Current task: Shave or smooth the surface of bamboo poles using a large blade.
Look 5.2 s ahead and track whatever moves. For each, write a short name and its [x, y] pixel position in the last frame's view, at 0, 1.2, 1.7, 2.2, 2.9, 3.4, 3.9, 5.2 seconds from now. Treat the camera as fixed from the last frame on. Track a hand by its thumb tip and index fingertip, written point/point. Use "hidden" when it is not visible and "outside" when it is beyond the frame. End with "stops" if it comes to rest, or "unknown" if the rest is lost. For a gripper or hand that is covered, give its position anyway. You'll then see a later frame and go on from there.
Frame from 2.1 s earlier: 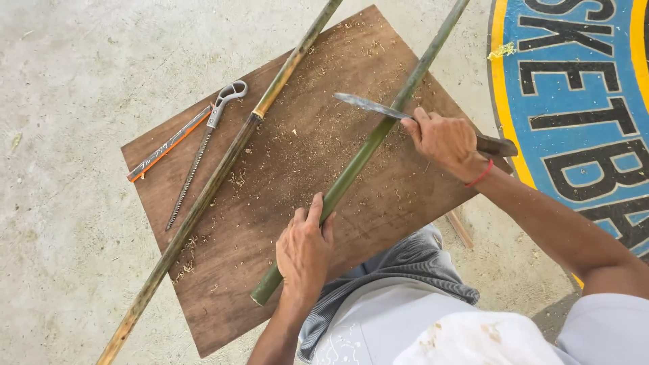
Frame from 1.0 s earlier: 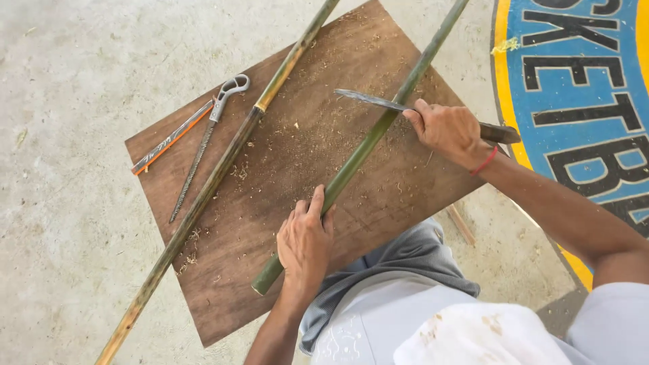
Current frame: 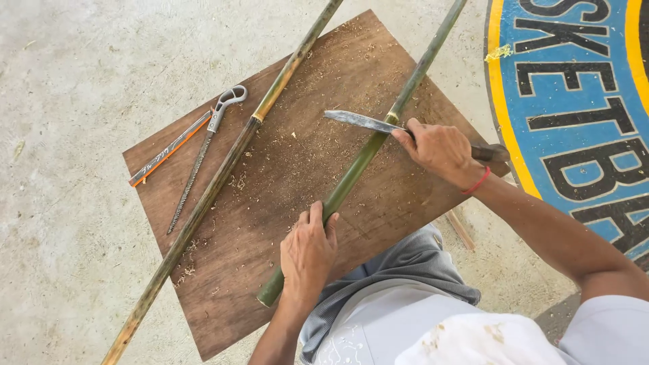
machete with dark handle: [402, 131] [414, 115] [410, 121] [409, 128] [407, 124] [406, 124] [409, 127] [414, 124]
right hand: [397, 133]/[419, 137] [416, 119]/[436, 130] [410, 123]/[428, 133] [408, 134]/[426, 136] [407, 129]/[427, 136] [405, 129]/[425, 135] [407, 134]/[428, 140] [414, 128]/[433, 132]

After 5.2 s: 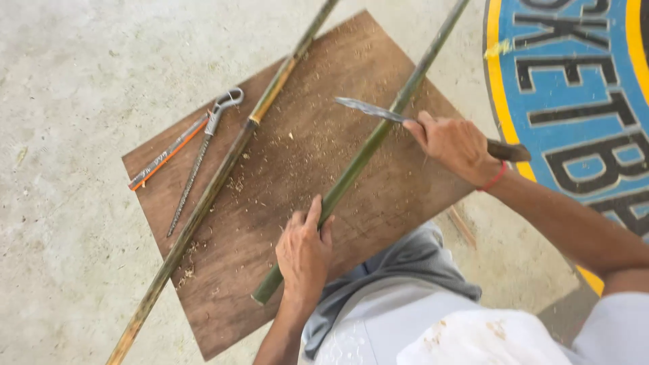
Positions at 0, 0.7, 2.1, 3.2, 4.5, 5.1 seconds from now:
left hand: [329, 219]/[316, 196] [333, 212]/[318, 203] [332, 211]/[317, 223] stops
right hand: [410, 125]/[429, 129] [411, 127]/[430, 130] [401, 123]/[420, 129] [402, 118]/[424, 126] [398, 124]/[416, 126] [398, 127]/[418, 131]

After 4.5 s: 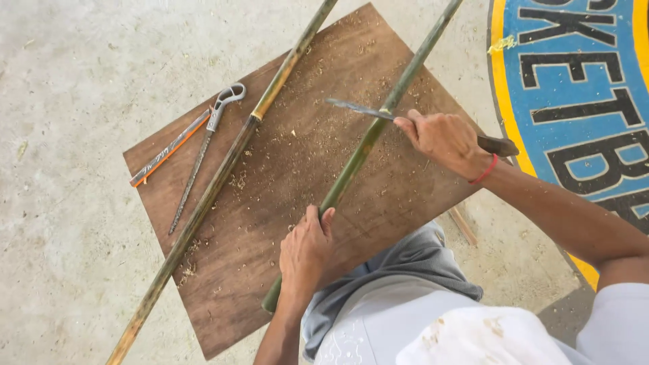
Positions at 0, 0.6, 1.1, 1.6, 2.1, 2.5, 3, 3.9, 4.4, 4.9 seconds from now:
machete with dark handle: [401, 120] [400, 117] [398, 119] [399, 117] [399, 122] [403, 113] [435, 76] [428, 104] [436, 105] [431, 113]
left hand: [329, 210]/[316, 223] [331, 212]/[316, 223] [331, 210]/[319, 223] [330, 209]/[316, 221] [331, 212]/[317, 223] [328, 207]/[314, 215] [334, 206]/[320, 210] [343, 204]/[328, 207] stops
right hand: [400, 122]/[417, 125] [400, 126]/[419, 130] [397, 124]/[416, 130] [401, 124]/[419, 129] [400, 126]/[420, 134] [402, 117]/[419, 118] [428, 75]/[439, 88] [417, 107]/[426, 108] [431, 107]/[449, 110] [429, 114]/[452, 121]

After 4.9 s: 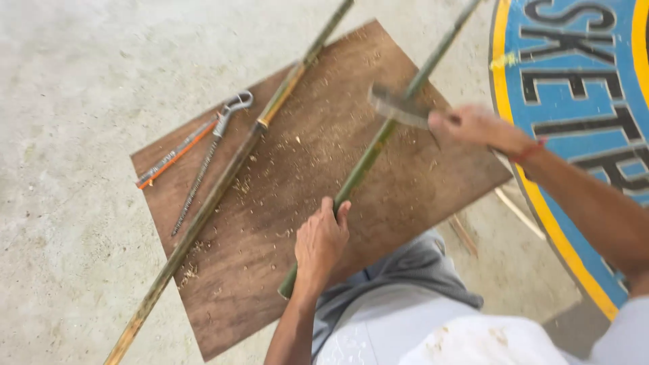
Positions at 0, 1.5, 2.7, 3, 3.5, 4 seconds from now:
machete with dark handle: [436, 120] [442, 104] [422, 117] [409, 139] [425, 106] [399, 139]
left hand: [345, 203]/[332, 213] [343, 200]/[329, 208] [341, 203]/[326, 185] [340, 200]/[322, 185] [326, 201]/[310, 209] [329, 198]/[314, 209]
right hand: [434, 121]/[456, 129] [433, 103]/[446, 127] [410, 118]/[428, 138] [400, 133]/[417, 151] [419, 99]/[427, 121] [389, 138]/[400, 153]

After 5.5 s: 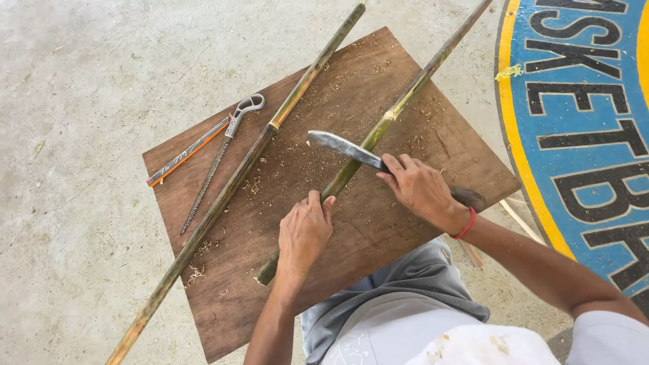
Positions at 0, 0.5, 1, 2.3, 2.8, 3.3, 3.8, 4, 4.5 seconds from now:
green bamboo pole: [375, 137] [372, 143] [372, 142] [375, 145] [374, 145] [376, 148] [378, 151] stops
machete with dark handle: [385, 165] [398, 153] [428, 117] [408, 127] [408, 124] [413, 133] [418, 134] [415, 135] [415, 126]
left hand: [331, 197]/[318, 207] [330, 201]/[319, 215] [326, 204]/[313, 218] [340, 213]/[323, 216] [342, 211]/[326, 217] [343, 213]/[326, 219] [345, 218]/[329, 225] [349, 220]/[333, 225] [354, 220]/[341, 228]
right hand: [378, 178]/[384, 159] [394, 163]/[396, 152] [424, 112]/[435, 117] [403, 132]/[408, 125] [401, 133]/[407, 120] [405, 138]/[410, 122] [410, 136]/[428, 140] [408, 135]/[429, 144] [406, 129]/[426, 137]

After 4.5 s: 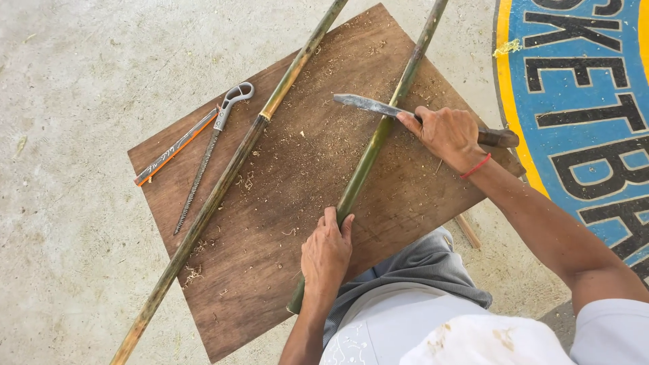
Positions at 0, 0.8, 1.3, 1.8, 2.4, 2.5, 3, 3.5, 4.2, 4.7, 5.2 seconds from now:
machete with dark handle: [411, 116] [416, 103] [414, 122] [412, 110] [408, 115] [409, 110] [411, 117] [423, 90] [409, 107] [425, 95] [418, 128]
right hand: [401, 119]/[422, 127] [410, 109]/[433, 128] [406, 124]/[427, 132] [402, 113]/[426, 122] [400, 116]/[427, 130] [402, 115]/[428, 126] [404, 126]/[428, 136] [411, 106]/[436, 123] [401, 114]/[425, 126] [416, 97]/[439, 112] [410, 132]/[432, 139]

